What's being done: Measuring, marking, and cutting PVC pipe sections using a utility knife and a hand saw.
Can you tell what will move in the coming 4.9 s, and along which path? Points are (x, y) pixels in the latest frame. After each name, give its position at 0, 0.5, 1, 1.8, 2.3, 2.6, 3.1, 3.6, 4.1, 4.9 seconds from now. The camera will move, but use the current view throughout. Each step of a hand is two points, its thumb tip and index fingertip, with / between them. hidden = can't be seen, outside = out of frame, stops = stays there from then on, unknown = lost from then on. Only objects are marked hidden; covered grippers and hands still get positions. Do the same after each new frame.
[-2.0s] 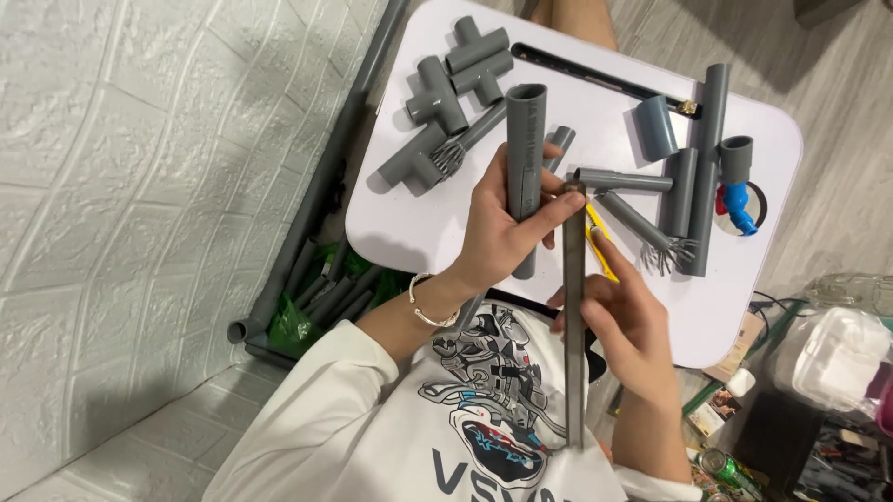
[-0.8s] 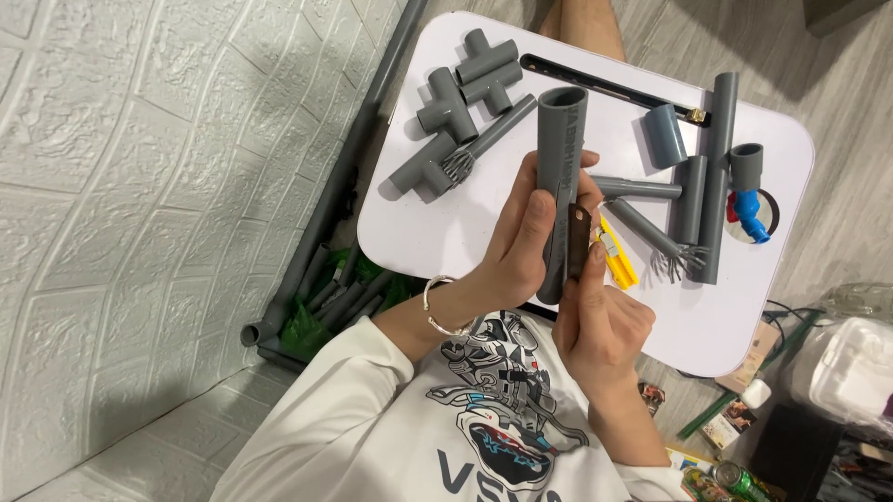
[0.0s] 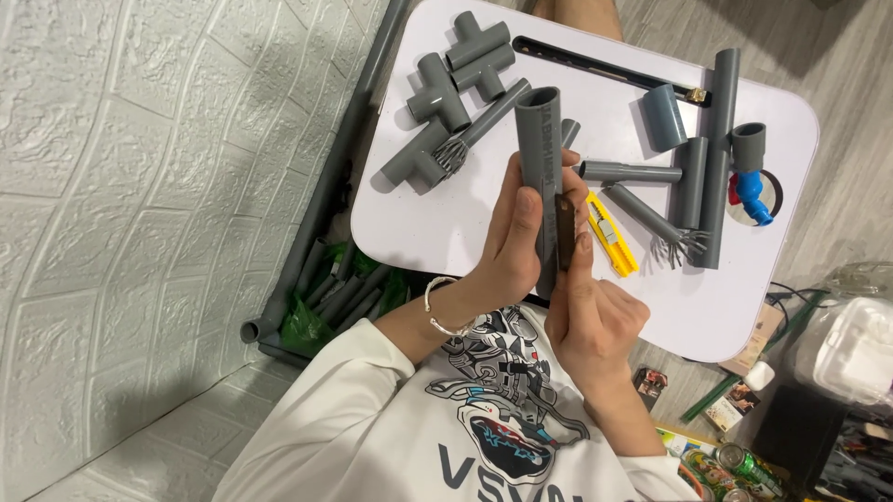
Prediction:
wide gray PVC pipe with printed lettering: (543, 190) (541, 190) (523, 185) (535, 198) (523, 188) (521, 186) (524, 187) (528, 188) stops
left hand: (520, 191)/(571, 156) (521, 193)/(571, 156) (496, 186)/(550, 154) (509, 199)/(563, 164) (496, 196)/(550, 157) (494, 192)/(547, 156) (498, 198)/(551, 160) (497, 188)/(549, 152) (512, 191)/(561, 157) (504, 201)/(553, 165)

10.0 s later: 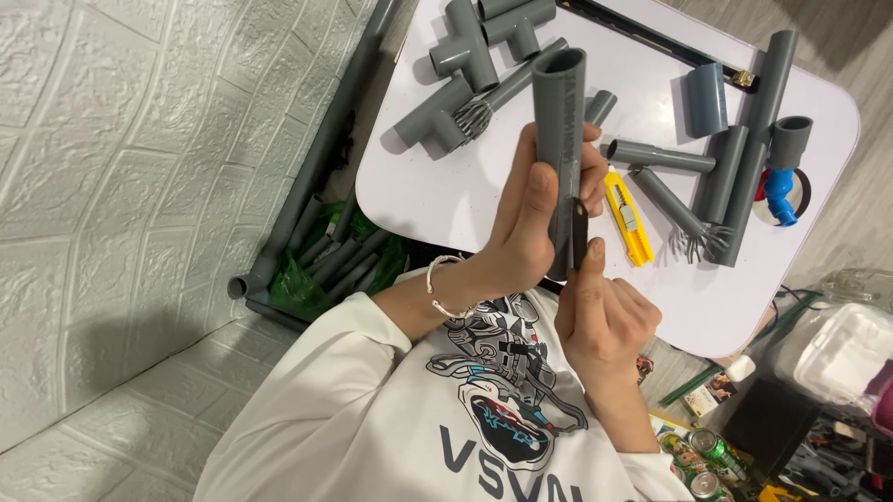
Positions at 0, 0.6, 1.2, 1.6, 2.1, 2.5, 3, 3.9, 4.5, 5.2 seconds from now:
wide gray PVC pipe with printed lettering: (561, 165) (560, 166) (548, 160) (553, 172) (561, 177) (554, 173) (560, 174) (534, 132) (542, 148) (531, 138)
dark metal hacksaw blade: (579, 250) (580, 250) (570, 248) (574, 244) (580, 241) (575, 239) (580, 237) (584, 220) (568, 204) (544, 240)
left hand: (533, 171)/(589, 134) (533, 177)/(590, 137) (523, 167)/(581, 132) (525, 174)/(582, 139) (533, 179)/(588, 145) (532, 177)/(586, 143) (528, 174)/(582, 141) (515, 141)/(570, 106) (519, 136)/(569, 93) (549, 145)/(551, 106)
right hand: (583, 270)/(590, 230) (582, 269)/(589, 232) (578, 267)/(584, 228) (577, 265)/(585, 225) (582, 264)/(590, 223) (580, 265)/(590, 226) (581, 260)/(590, 220) (612, 258)/(604, 219) (557, 238)/(575, 211) (735, 294)/(733, 268)

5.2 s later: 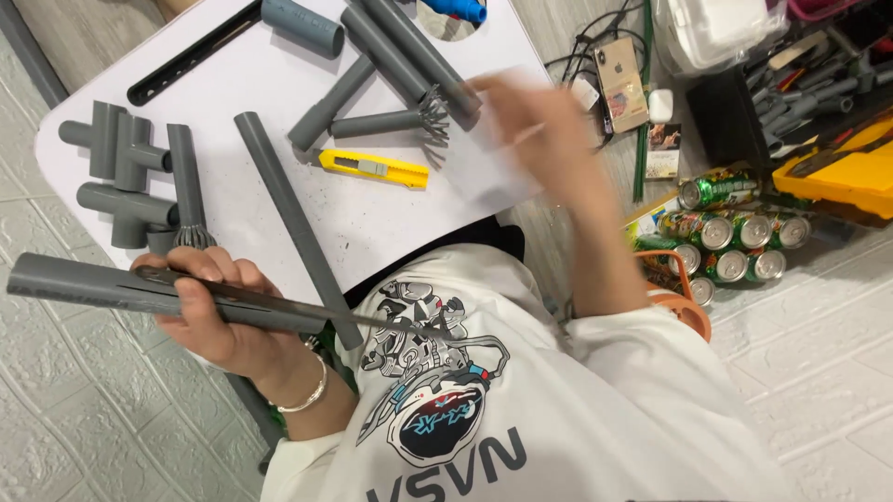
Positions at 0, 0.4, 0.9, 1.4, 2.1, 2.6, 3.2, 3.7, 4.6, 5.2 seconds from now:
wide gray PVC pipe with printed lettering: (165, 294) (183, 283) (195, 276) (215, 273) (211, 264) (205, 263) (179, 294) (108, 303) (127, 307) (125, 309)
dark metal hacksaw blade: (296, 305) (309, 305) (320, 300) (332, 301) (326, 292) (322, 292) (305, 316) (256, 336) (265, 299) (250, 311)
gold smartphone: (621, 84) (627, 86) (631, 75) (599, 39) (568, 6) (577, 9) outside outside hidden hidden
left hand: (182, 281)/(149, 256) (206, 268)/(182, 248) (210, 255)/(184, 232) (228, 249)/(210, 230) (222, 242)/(197, 221) (216, 244)/(190, 220) (177, 271)/(156, 257) (127, 281)/(128, 280) (100, 328)/(99, 260) (125, 329)/(98, 263)
right hand: (483, 135)/(462, 117) (620, 115)/(650, 107) (618, 116)/(658, 84) (581, 80)/(618, 48) (549, 41)/(595, 13) (578, 22)/outside unknown

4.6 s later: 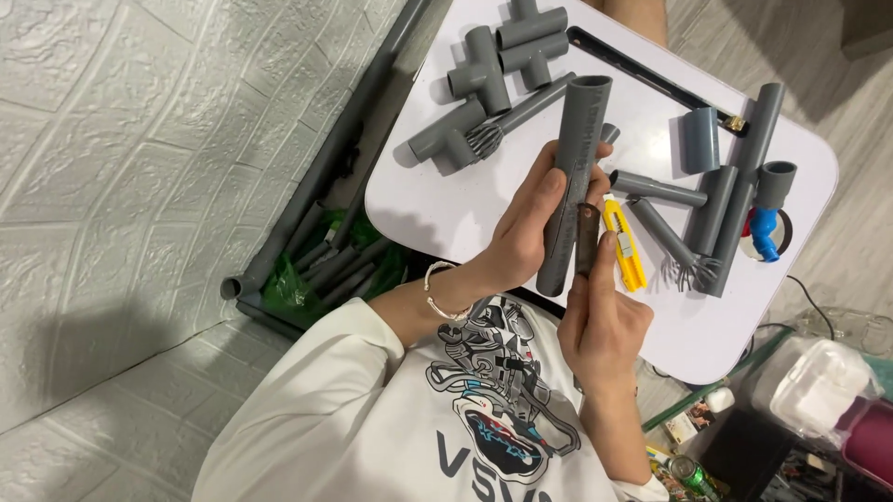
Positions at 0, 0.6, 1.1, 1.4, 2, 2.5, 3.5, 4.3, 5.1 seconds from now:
wide gray PVC pipe with printed lettering: (571, 184) (581, 189) (588, 200) (588, 202) (578, 202) (572, 191) (562, 189) (576, 197) (574, 188)
left hand: (551, 174)/(604, 149) (579, 203)/(607, 152) (584, 214)/(610, 162) (584, 214)/(611, 163) (561, 218)/(605, 173) (563, 205)/(600, 163) (558, 204)/(594, 160) (565, 208)/(604, 164) (560, 200)/(603, 162)
right hand: (590, 276)/(613, 228) (589, 276)/(620, 228) (594, 279)/(629, 231) (594, 280)/(626, 234) (583, 290)/(607, 247) (581, 281)/(607, 237) (578, 280)/(595, 237) (586, 281)/(613, 235) (581, 278)/(602, 236)

